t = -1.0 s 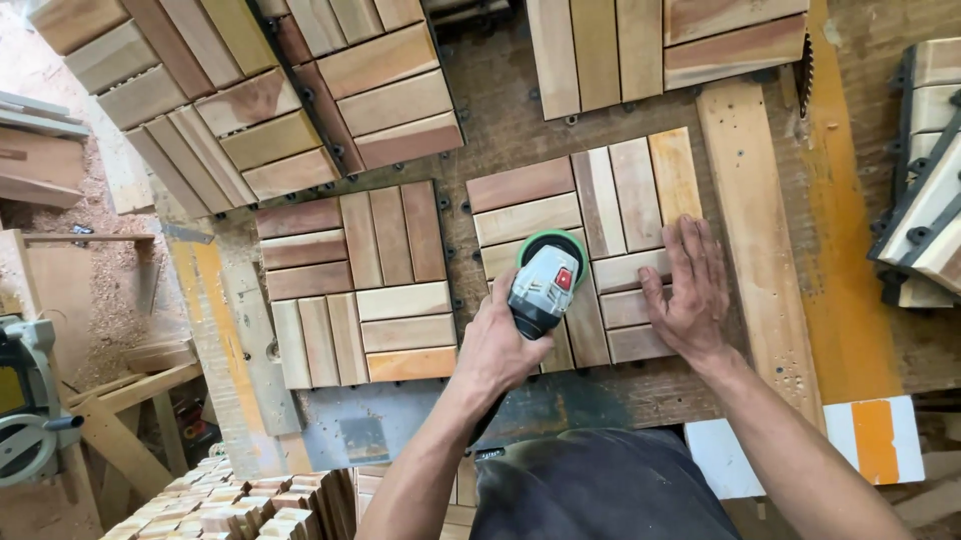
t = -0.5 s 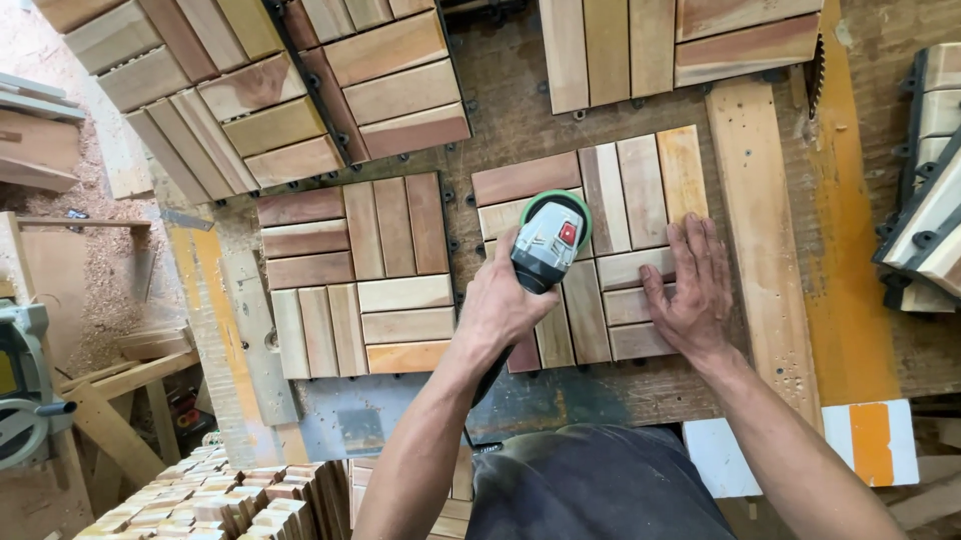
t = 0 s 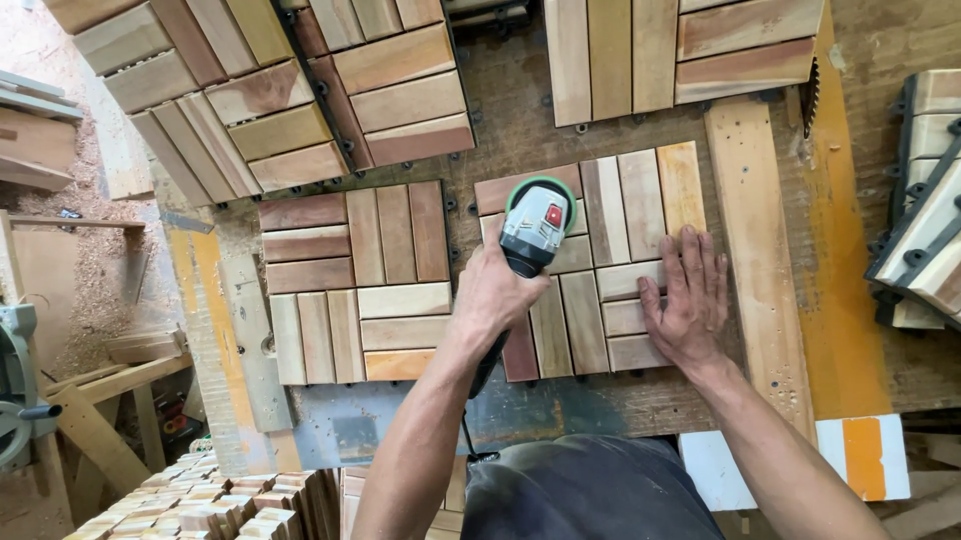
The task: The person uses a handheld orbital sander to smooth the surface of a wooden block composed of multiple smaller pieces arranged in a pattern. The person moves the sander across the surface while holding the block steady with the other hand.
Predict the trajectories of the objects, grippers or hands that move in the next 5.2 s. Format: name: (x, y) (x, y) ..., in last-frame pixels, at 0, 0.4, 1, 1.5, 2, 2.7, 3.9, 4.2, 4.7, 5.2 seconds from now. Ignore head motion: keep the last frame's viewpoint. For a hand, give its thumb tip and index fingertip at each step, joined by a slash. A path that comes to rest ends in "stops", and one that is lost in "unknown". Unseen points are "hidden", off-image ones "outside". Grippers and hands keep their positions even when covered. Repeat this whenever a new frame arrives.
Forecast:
handheld sander with green pad: (533, 233) (488, 229) (498, 221) (561, 201) (473, 214) (513, 198) (551, 204) (572, 205) (588, 295) (522, 335)
left hand: (545, 275)/(505, 219) (502, 273)/(462, 221) (515, 263)/(472, 213) (573, 245)/(534, 192) (494, 253)/(447, 209) (534, 240)/(483, 193) (571, 250)/(523, 202) (589, 248)/(543, 198) (591, 345)/(558, 276) (532, 381)/(495, 315)
right hand: (641, 278)/(664, 240) (641, 279)/(664, 239) (642, 280)/(665, 240) (641, 279)/(667, 239) (641, 279)/(666, 240) (645, 278)/(677, 241) (646, 277)/(676, 241) (658, 277)/(689, 242) (663, 282)/(675, 248) (615, 225)/(636, 167)

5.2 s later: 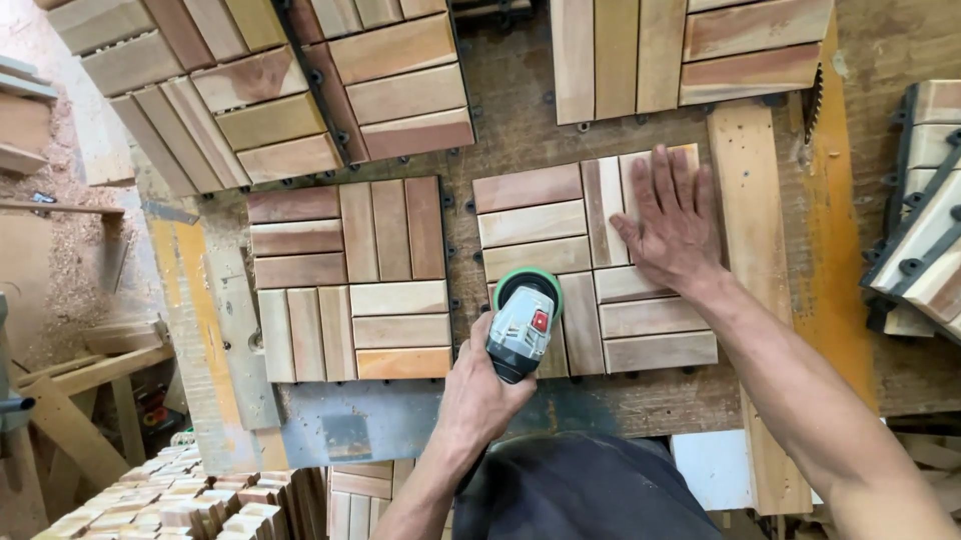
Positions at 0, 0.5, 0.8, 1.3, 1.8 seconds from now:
handheld sander with green pad: (520, 332) (511, 358) (500, 300) (462, 260) (460, 278)
left hand: (529, 379)/(492, 311) (519, 405)/(484, 342) (514, 343)/(473, 289) (483, 300)/(436, 250) (483, 318)/(436, 271)
right hand: (615, 222)/(638, 162) (584, 291)/(590, 240) (604, 281)/(618, 234) (605, 273)/(623, 230) (604, 273)/(622, 230)

